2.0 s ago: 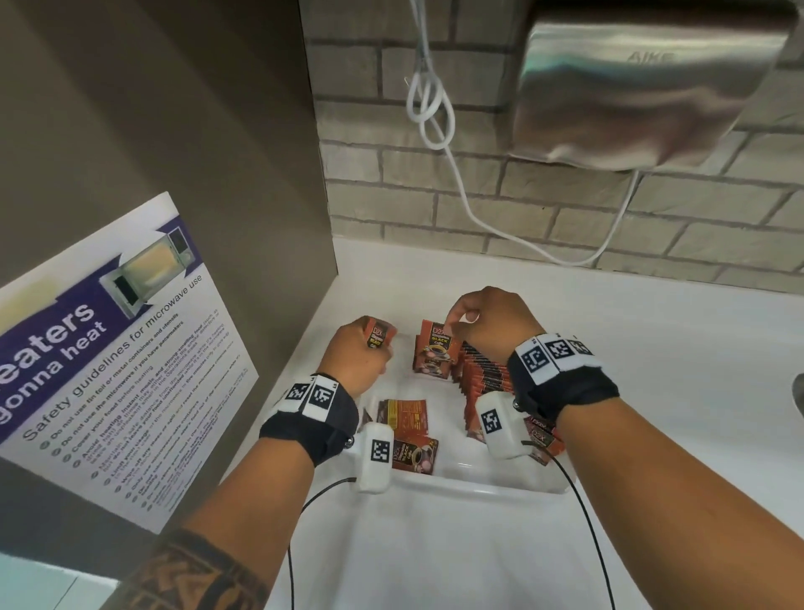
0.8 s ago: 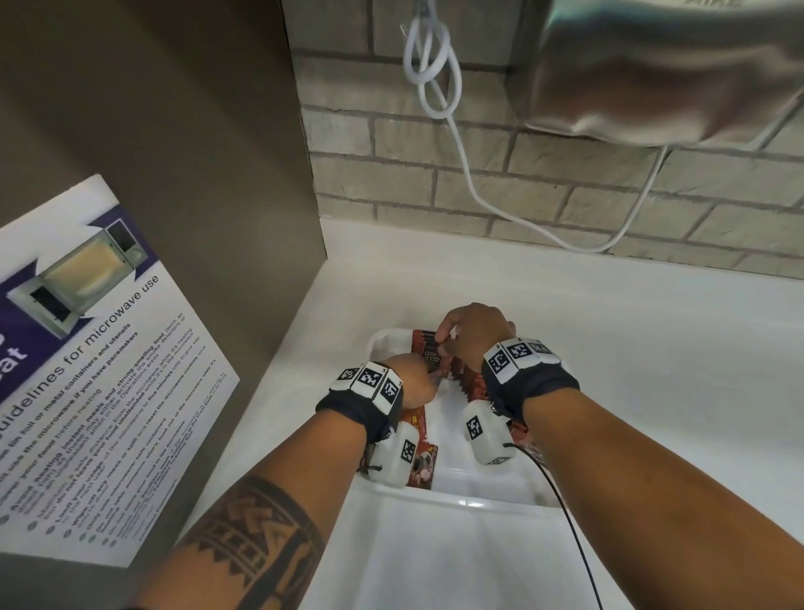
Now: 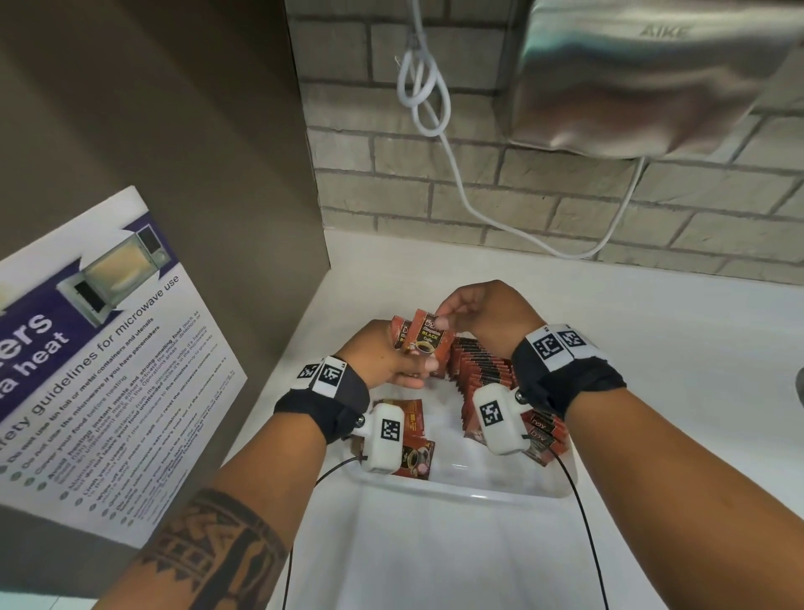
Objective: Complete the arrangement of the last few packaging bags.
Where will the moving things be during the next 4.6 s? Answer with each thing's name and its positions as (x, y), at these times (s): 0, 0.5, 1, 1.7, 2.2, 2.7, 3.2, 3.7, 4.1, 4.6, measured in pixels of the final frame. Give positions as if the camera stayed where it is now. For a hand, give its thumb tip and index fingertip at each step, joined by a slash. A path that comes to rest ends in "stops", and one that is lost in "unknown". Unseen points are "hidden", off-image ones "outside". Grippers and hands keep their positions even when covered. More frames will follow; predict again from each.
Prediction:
small stack of orange coffee sachets: (401, 332) (421, 376) (425, 372) (416, 349) (409, 340) (421, 377) (426, 372) (426, 372) (420, 355) (431, 355)
orange and black coffee sachet: (427, 336) (431, 357) (427, 358) hidden hidden hidden hidden hidden hidden hidden
orange and black coffee sachet: hidden hidden hidden hidden (426, 341) (430, 353) (432, 358) (437, 360) hidden hidden
left hand: (437, 365)/(434, 352) (429, 400)/(415, 406) (430, 392)/(416, 398) (430, 378)/(440, 369) (442, 368)/(444, 349) (413, 404)/(412, 407) (417, 394)/(416, 396) (423, 393)/(417, 401) (434, 390)/(446, 368) (427, 387)/(401, 368)
right hand: (434, 322)/(438, 320) (444, 342)/(440, 348) (444, 359)/(431, 355) (433, 341)/(431, 338) (435, 327)/(437, 325) (453, 348)/(440, 356) (448, 359)/(439, 364) (445, 353)/(439, 350) (433, 345)/(433, 346) (459, 335)/(443, 345)

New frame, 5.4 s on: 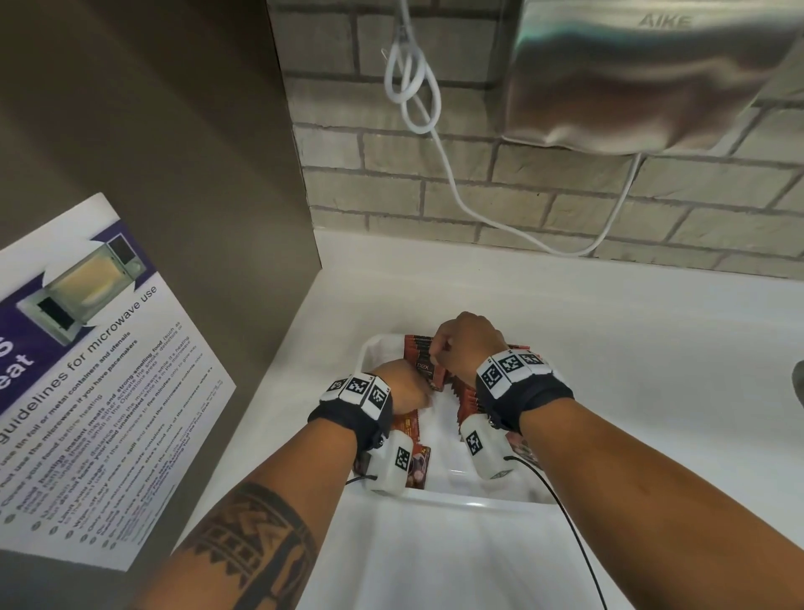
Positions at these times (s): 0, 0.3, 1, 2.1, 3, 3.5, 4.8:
bunch of orange coffee sachets: (416, 453) (416, 453) (416, 453) (416, 453) (416, 453) (410, 461) (352, 364)
left hand: (424, 399)/(422, 397) (422, 397)/(422, 400) (425, 398)/(426, 397) (432, 404)/(424, 399) (413, 425)/(407, 397) (389, 458)/(397, 406) (354, 367)/(354, 354)
right hand: (443, 357)/(433, 360) (444, 353)/(432, 358) (451, 356)/(437, 358) (450, 374)/(448, 383) (465, 355)/(446, 369) (429, 474)/(432, 451) (331, 466)/(363, 420)

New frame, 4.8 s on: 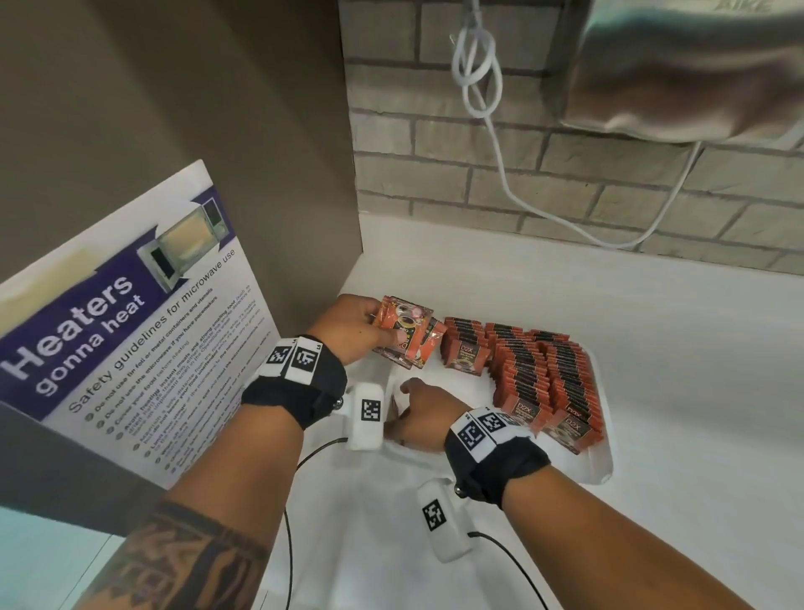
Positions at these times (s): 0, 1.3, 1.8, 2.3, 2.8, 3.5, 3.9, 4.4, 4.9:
bunch of orange coffee sachets: (408, 331) (517, 357) (467, 324) (475, 317) (468, 339) (464, 314) (442, 306) (452, 300) (449, 306)
left hand: (400, 340)/(400, 329) (491, 337)/(510, 314) (461, 313)/(463, 293) (499, 346)/(483, 309) (489, 362)/(484, 343) (474, 322)/(467, 309) (450, 310)/(448, 293) (449, 294)/(457, 281) (490, 321)/(467, 292)
right hand: (375, 431)/(403, 394) (537, 351)/(546, 336) (467, 358)/(491, 328) (491, 286)/(495, 281) (460, 326)/(463, 296) (473, 354)/(479, 329) (481, 315)/(488, 296) (480, 301)/(478, 276) (497, 292)/(500, 295)

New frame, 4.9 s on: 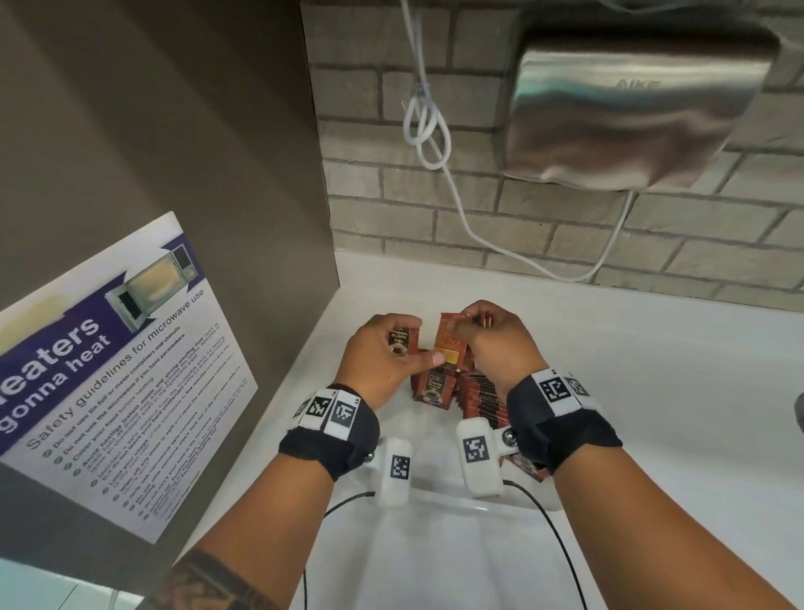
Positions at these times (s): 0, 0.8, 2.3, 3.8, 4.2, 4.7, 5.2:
bunch of orange coffee sachets: (403, 340) (415, 352) (437, 345) (427, 405) (432, 401) (427, 399) (410, 366)
left hand: (445, 353)/(426, 325) (419, 355)/(428, 333) (454, 349)/(471, 316) (417, 424)/(416, 425) (420, 426)/(425, 424) (421, 422)/(429, 421) (439, 397)/(440, 382)
right hand: (452, 326)/(454, 328) (465, 323)/(467, 314) (443, 356)/(442, 348) (443, 380)/(445, 378) (448, 382)/(440, 383) (449, 367)/(445, 364) (443, 358)/(446, 355)

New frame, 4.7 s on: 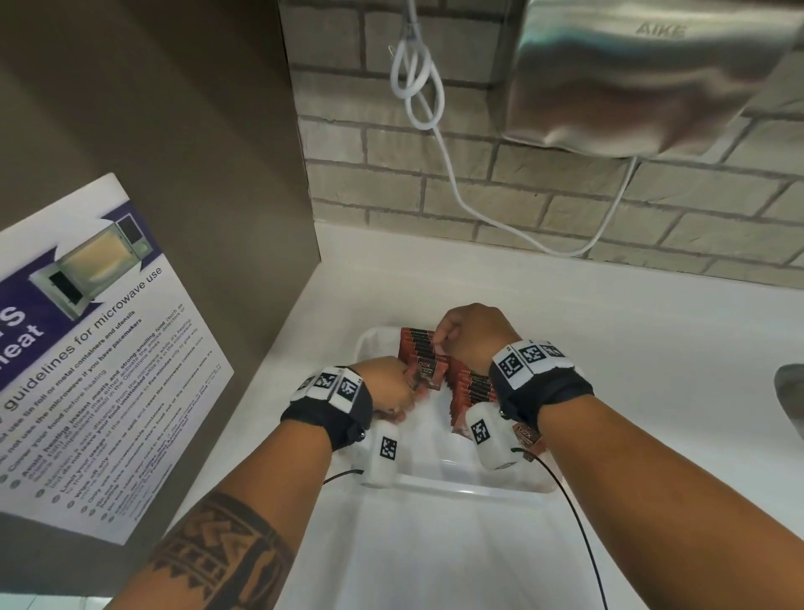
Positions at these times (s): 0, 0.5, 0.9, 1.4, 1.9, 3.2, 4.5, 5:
bunch of orange coffee sachets: (416, 381) (398, 348) (394, 382) (419, 386) (418, 389) (420, 388) (391, 358) (419, 394)
orange and black coffee sachet: hidden (423, 351) (426, 363) (428, 368) (431, 370) (429, 369) (431, 383) hidden
orange and black coffee sachet: hidden hidden hidden hidden hidden hidden (418, 349) (428, 374)
left hand: (410, 406)/(419, 404) (430, 381)/(430, 364) (402, 405)/(395, 406) (421, 408)/(413, 412) (416, 411)/(418, 409) (424, 411)/(417, 412) (418, 382)/(416, 373) (410, 420)/(413, 418)
right hand: (439, 348)/(435, 345) (434, 339)/(437, 336) (439, 347)/(436, 349) (439, 367)/(429, 370) (446, 351)/(435, 355) (436, 363)/(432, 367) (436, 337)/(435, 336) (440, 367)/(440, 364)

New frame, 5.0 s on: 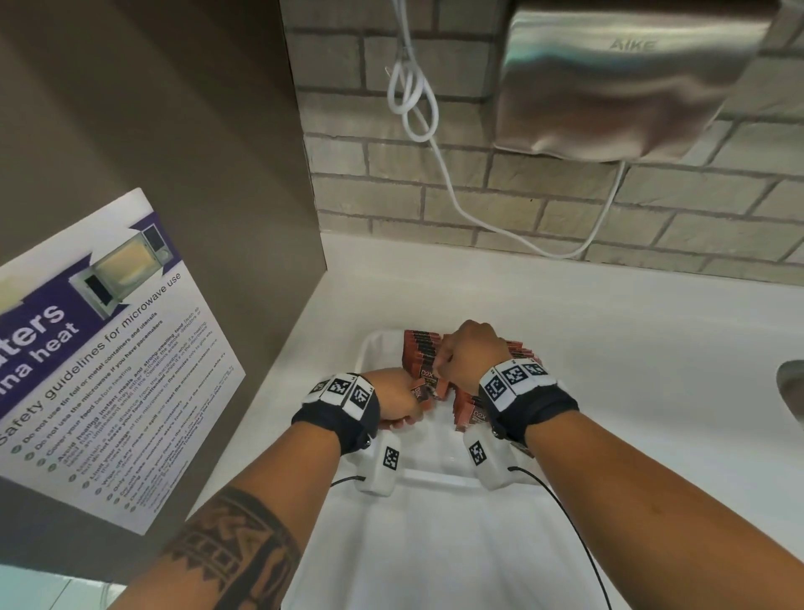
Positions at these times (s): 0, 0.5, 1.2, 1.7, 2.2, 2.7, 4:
bunch of orange coffee sachets: (422, 392) (426, 392) (424, 384) (418, 361) (429, 381) stops
left hand: (414, 417)/(417, 416) (419, 416)/(420, 421) (408, 411)/(423, 406) (430, 392)/(417, 378) (425, 414)/(431, 414) (427, 413)/(431, 408) (357, 366)/(362, 349)
right hand: (442, 366)/(442, 363) (441, 369)/(436, 369) (435, 372)/(432, 366) (435, 350)/(434, 351) (441, 372)/(433, 378) (441, 374)/(435, 374) (558, 403)/(550, 401)

